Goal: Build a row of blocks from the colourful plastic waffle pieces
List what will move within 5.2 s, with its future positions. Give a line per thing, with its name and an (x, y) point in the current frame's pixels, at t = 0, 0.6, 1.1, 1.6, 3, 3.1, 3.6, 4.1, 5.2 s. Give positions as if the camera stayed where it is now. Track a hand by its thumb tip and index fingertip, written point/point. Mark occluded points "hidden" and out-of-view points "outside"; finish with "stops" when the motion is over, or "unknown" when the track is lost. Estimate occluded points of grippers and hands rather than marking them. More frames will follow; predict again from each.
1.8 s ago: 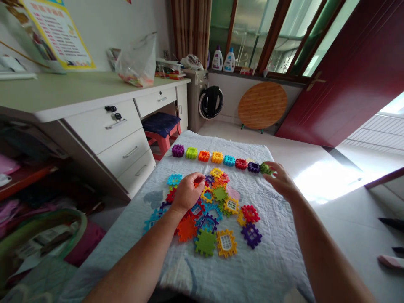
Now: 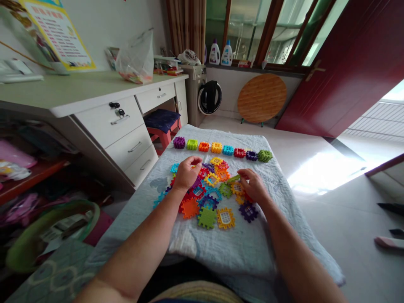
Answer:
yellow waffle pieces: (234, 180) (241, 183) (245, 178) (245, 177) (250, 166) (254, 170) (247, 178) (242, 171) (217, 145)
left hand: (200, 164)/(202, 161) (183, 167)/(184, 162) (180, 169)/(181, 166) (179, 167)/(181, 164) (187, 173)/(189, 169) stops
right hand: (242, 178)/(237, 174) (239, 190)/(235, 178) (242, 180)/(246, 173) (242, 180)/(245, 173) (246, 170)/(248, 160) (250, 175)/(251, 167) (242, 181)/(245, 175) (239, 175)/(240, 164) (216, 149)/(214, 142)

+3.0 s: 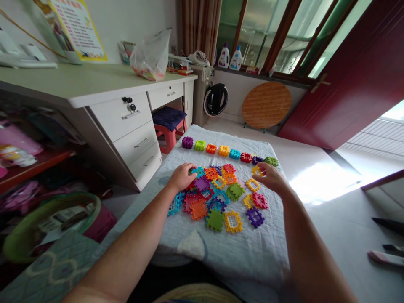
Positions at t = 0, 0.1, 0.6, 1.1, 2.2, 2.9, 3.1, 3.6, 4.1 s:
yellow waffle pieces: (258, 172) (262, 177) (253, 183) (249, 176) (224, 148) stops
green waffle pieces: (235, 192) (235, 192) (235, 192) (235, 192) (235, 192) (235, 192) (235, 192) (242, 184) (246, 181)
right hand: (254, 176)/(256, 166) (257, 181)/(259, 173) (249, 186)/(252, 181) (246, 180)/(247, 169) (224, 152)/(222, 144) (243, 184)/(240, 177) (245, 189)/(244, 182) (245, 188)/(244, 186) (253, 180)/(249, 177)

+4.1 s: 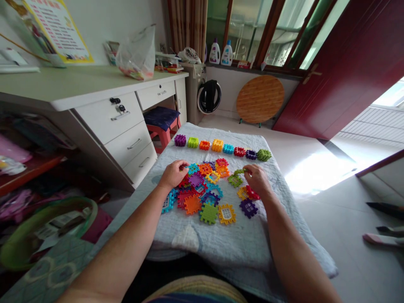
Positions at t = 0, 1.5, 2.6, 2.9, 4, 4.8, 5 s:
right hand: (246, 172)/(241, 170) (233, 187)/(234, 180) (235, 185)/(234, 176) (233, 186)/(234, 175) (241, 173)/(244, 167) (247, 177)/(243, 164) (247, 179)/(241, 162)

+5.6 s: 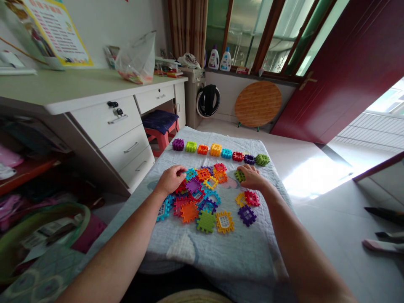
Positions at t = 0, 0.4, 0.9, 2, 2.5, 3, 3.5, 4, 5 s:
green waffle pieces: (241, 176) (241, 175) (268, 154) (263, 158) stops
right hand: (243, 183)/(236, 171) (244, 182)/(240, 171) (268, 160)/(267, 151) (254, 174)/(251, 162) (213, 183)/(207, 174) (209, 187)/(208, 185) (220, 174)/(218, 176) (224, 177)/(225, 172) (228, 186)/(225, 178)

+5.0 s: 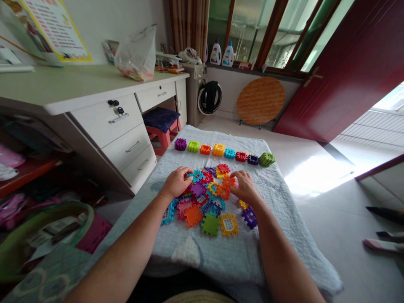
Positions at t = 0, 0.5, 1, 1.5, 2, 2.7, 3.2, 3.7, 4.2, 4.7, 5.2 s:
orange waffle pieces: (229, 183) (225, 189) (223, 190) (224, 191) (217, 163) (206, 147) stops
red waffle pieces: (207, 178) (207, 178) (207, 178) (207, 178) (207, 178) (207, 178) (207, 178) (207, 178) (207, 178) (211, 179) (231, 183)
right hand: (231, 187)/(229, 179) (227, 194)/(224, 183) (223, 197)/(222, 188) (223, 197)/(223, 190) (214, 169)/(216, 161) (204, 152)/(207, 145) (203, 152)/(207, 146) (219, 157)/(220, 148) (207, 179)/(206, 172) (213, 181)/(209, 176) (234, 185)/(227, 182)

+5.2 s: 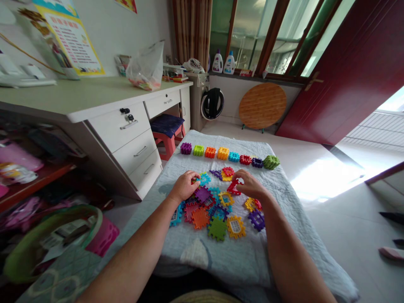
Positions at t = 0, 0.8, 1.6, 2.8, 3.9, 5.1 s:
red waffle pieces: (236, 185) (237, 183) (235, 189) (241, 186) (245, 172) (245, 156)
right hand: (240, 187)/(233, 184) (234, 182)/(235, 181) (235, 194)/(233, 186) (240, 195)/(239, 185) (243, 177)/(243, 169) (244, 162)/(244, 154)

